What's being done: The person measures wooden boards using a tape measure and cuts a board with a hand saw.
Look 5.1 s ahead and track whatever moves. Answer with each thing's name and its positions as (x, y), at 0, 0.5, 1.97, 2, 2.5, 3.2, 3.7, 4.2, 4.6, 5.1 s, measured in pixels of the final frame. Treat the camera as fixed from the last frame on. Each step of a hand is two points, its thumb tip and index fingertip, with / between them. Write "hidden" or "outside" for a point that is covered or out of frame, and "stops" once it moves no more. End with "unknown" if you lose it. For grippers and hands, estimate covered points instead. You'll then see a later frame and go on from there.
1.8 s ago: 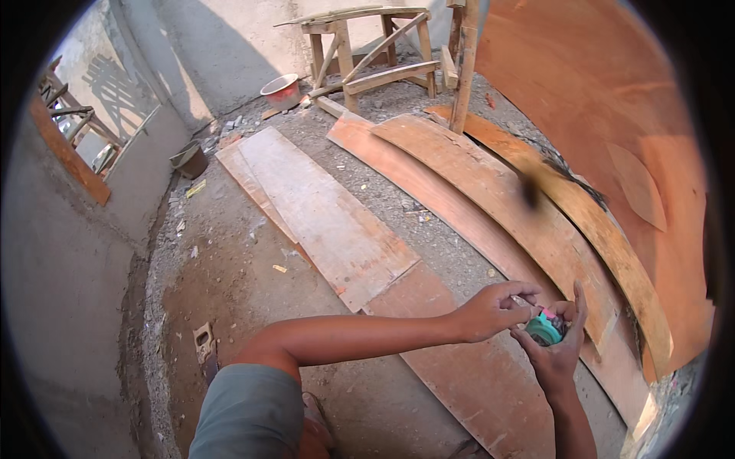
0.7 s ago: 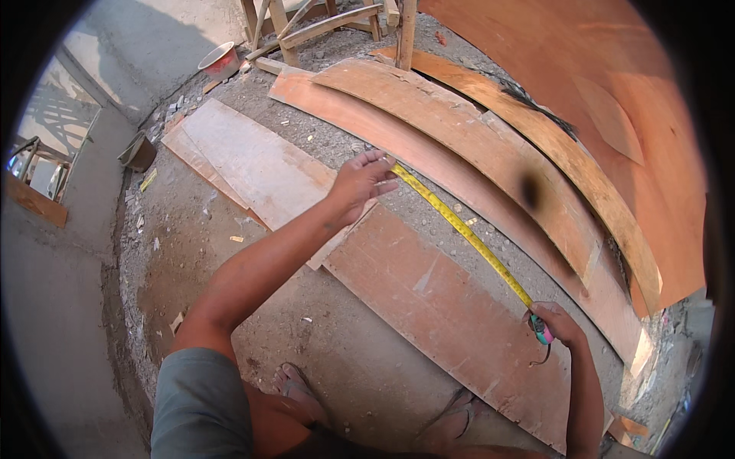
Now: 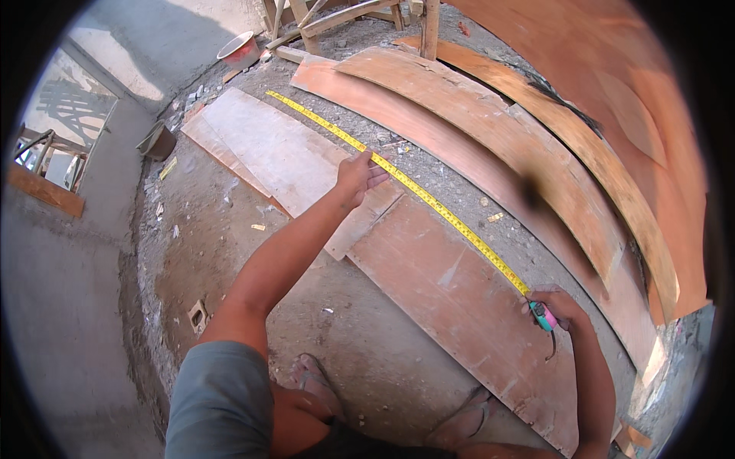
pink and teal tape measure with yellow blade: (542, 314) (535, 317) (591, 326) (590, 327) (530, 280) (500, 269) (510, 291) (577, 377) (592, 415) (590, 421)
left hand: (369, 150)/(377, 153) (405, 171)/(410, 179) (467, 258)/(444, 236) (468, 260)/(445, 237) (462, 252)/(449, 231) (450, 254)/(454, 225) (432, 255)/(441, 243) (489, 280)/(503, 263) (518, 317)/(518, 298) (533, 326)/(512, 308)
right hand: (529, 298)/(522, 304) (523, 298)/(516, 303) (584, 304)/(579, 310) (582, 305)/(577, 310) (516, 255)/(514, 261) (484, 247)/(483, 253) (495, 270)/(490, 276) (570, 360)/(569, 365) (590, 400)/(596, 400) (590, 404)/(595, 402)

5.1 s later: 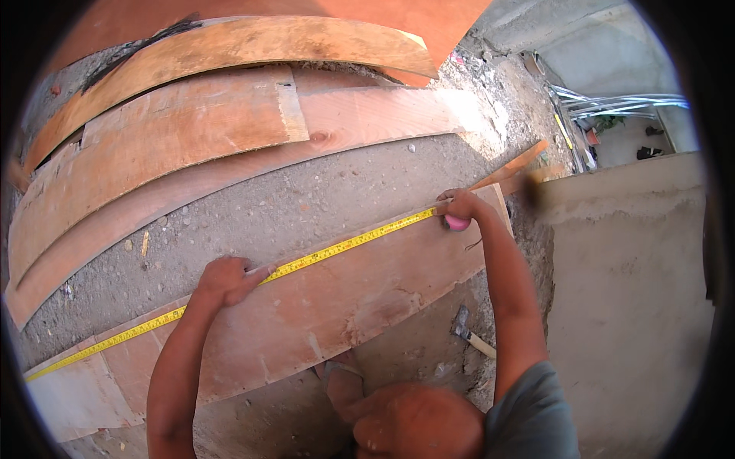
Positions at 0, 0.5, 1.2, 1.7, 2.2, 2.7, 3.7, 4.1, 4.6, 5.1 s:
pink and teal tape measure with yellow blade: (456, 220) (453, 213) (324, 261) (407, 214) (435, 204) (433, 203) (444, 190) (463, 165) (288, 219) (510, 143)
left hand: (269, 270)/(243, 273) (249, 292)/(226, 294) (141, 351)/(129, 351) (146, 342)/(136, 344) (138, 339)/(130, 340) (192, 324)/(176, 307) (200, 326)/(184, 311) (89, 372)/(85, 366) outside outside
right hand: (434, 213)/(438, 202) (433, 207)/(432, 208) (302, 261)/(314, 247) (383, 211)/(390, 200) (417, 197)/(424, 186) (415, 196)/(421, 185) (433, 182)/(436, 171) (447, 157)/(445, 156) (441, 158)/(444, 157) (511, 141)/(515, 141)

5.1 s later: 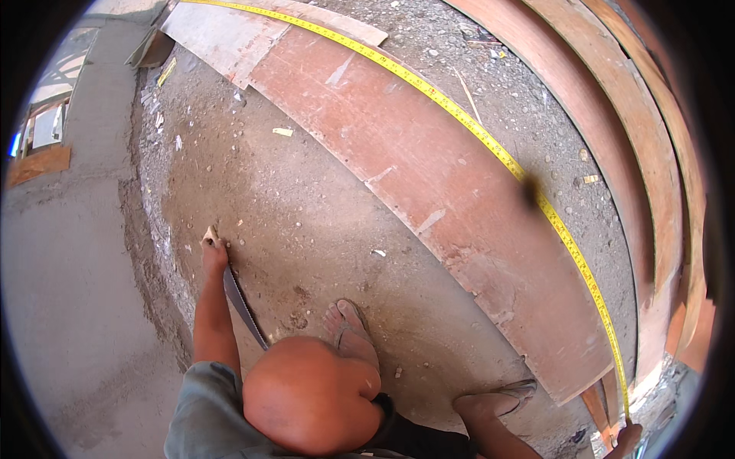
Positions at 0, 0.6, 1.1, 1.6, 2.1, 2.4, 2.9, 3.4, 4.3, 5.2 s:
pink and teal tape measure with yellow blade: (627, 427) (603, 398) (593, 398) (590, 398) (594, 389) (596, 384) (595, 387) (599, 397) (602, 409) (601, 414)
hand saw with wooden handle: (230, 281) hidden hidden (656, 323) hidden hidden (644, 427) (631, 393) (627, 426) (617, 432)
left hand: (219, 238)/(206, 237) (223, 204)/(212, 188) (251, 232)/(248, 205) (492, 216)/(532, 169) (637, 372)/(643, 383) (624, 417)/(625, 431) (596, 400)/(601, 407) (576, 377)/(579, 383) (582, 414)/(586, 418) (570, 436)/(570, 441)
right hand: (628, 428)/(627, 430) (609, 385)/(613, 389) (601, 383)/(606, 383) (597, 383)/(601, 383) (605, 376)/(607, 375) (606, 376)/(606, 377) (605, 376)/(604, 378) (604, 387)/(609, 383) (606, 404)/(614, 401) (605, 409)/(613, 404)

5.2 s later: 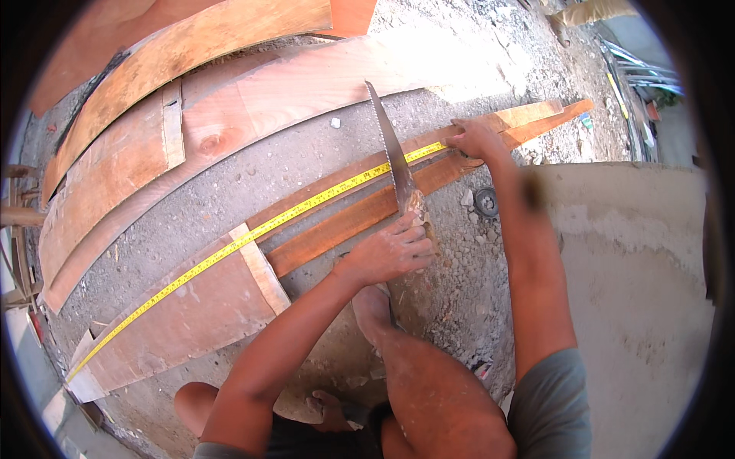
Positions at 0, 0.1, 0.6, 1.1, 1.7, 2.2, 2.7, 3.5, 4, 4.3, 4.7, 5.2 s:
pink and teal tape measure with yellow blade: (462, 149) (464, 150) (481, 143) (468, 136) (443, 149) (426, 164) (454, 148) (458, 148) (469, 154) stops
hand saw with wooden handle: (401, 174) (397, 164) (355, 199) (355, 199) (355, 199) (355, 199) (355, 199) (355, 199) (355, 199) (403, 220) (512, 169) (550, 193)
left hand: (411, 264)/(429, 261) (410, 255)/(437, 249) (350, 196)/(345, 180) (340, 205)/(330, 191) (278, 229)/(268, 199) (283, 236)/(271, 213) (279, 239)/(266, 209) (427, 153)/(406, 144) (431, 152)/(420, 134) (432, 146)/(425, 126) (437, 147)/(431, 120) (434, 142)/(435, 114)
right hand: (449, 143)/(457, 119) (449, 144)/(458, 122) (473, 136)/(471, 121) (469, 131)/(468, 118) (430, 145)/(443, 123) (412, 164)/(423, 138) (441, 146)/(457, 127) (438, 146)/(459, 125) (440, 211)/(450, 208) (413, 236)/(419, 234) (468, 251)/(465, 235) (485, 253)/(493, 233)

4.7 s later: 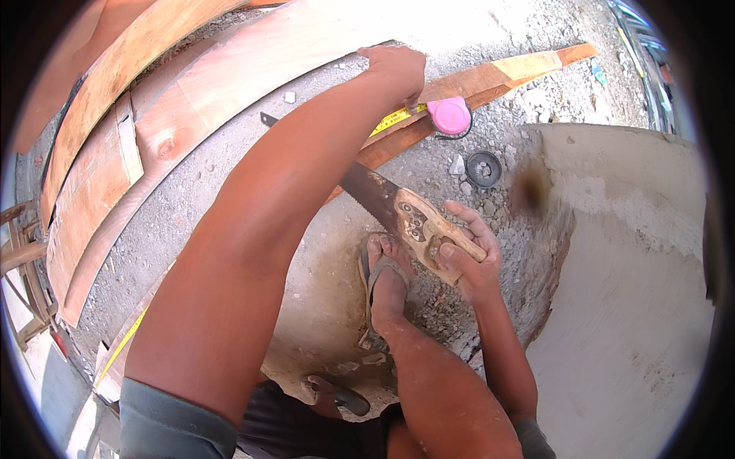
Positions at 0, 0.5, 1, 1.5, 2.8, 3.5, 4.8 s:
pink and teal tape measure with yellow blade: (450, 116) (450, 116) (450, 116) (450, 116) (450, 116) (440, 116) (280, 246)
hand saw with wooden handle: (385, 202) (474, 243) (482, 240) (472, 242) (449, 240) (464, 335) (380, 297)
left hand: (409, 108)/(401, 76) (406, 103)/(406, 69) (404, 103)/(402, 73) (403, 104)/(399, 76) (401, 102)/(391, 78) (416, 121)/(406, 103) (372, 145)/(352, 110)
right hand: (444, 242)/(442, 221) (471, 240)/(482, 215) (469, 237)/(480, 216) (468, 238)/(479, 216) (470, 238)/(480, 216) (476, 232)/(485, 204) (487, 217)/(494, 191)

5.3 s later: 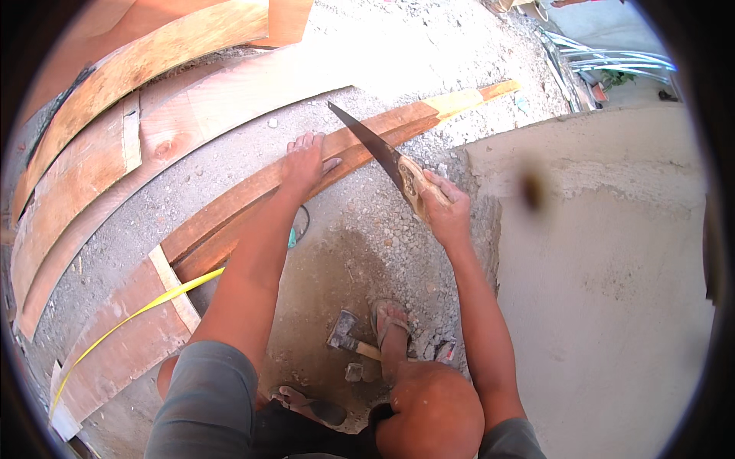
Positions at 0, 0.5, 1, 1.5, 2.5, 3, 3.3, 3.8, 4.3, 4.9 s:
hand saw with wooden handle: (390, 162) (387, 165) (392, 175) (389, 174) (382, 178) (380, 173) (376, 166) (379, 177) (380, 175) (383, 185)
left hand: (339, 160)/(320, 138) (340, 159)/(316, 138) (336, 127)/(322, 136) (341, 127)/(328, 135) stops
right hand: (425, 190)/(426, 174) (423, 210)/(425, 190) (415, 218)/(421, 194) (412, 221)/(419, 196) (407, 225)/(410, 203) (404, 218)/(408, 196) (400, 209)/(406, 186) (402, 221)/(406, 203) (403, 219)/(409, 199) (408, 234)/(412, 213)

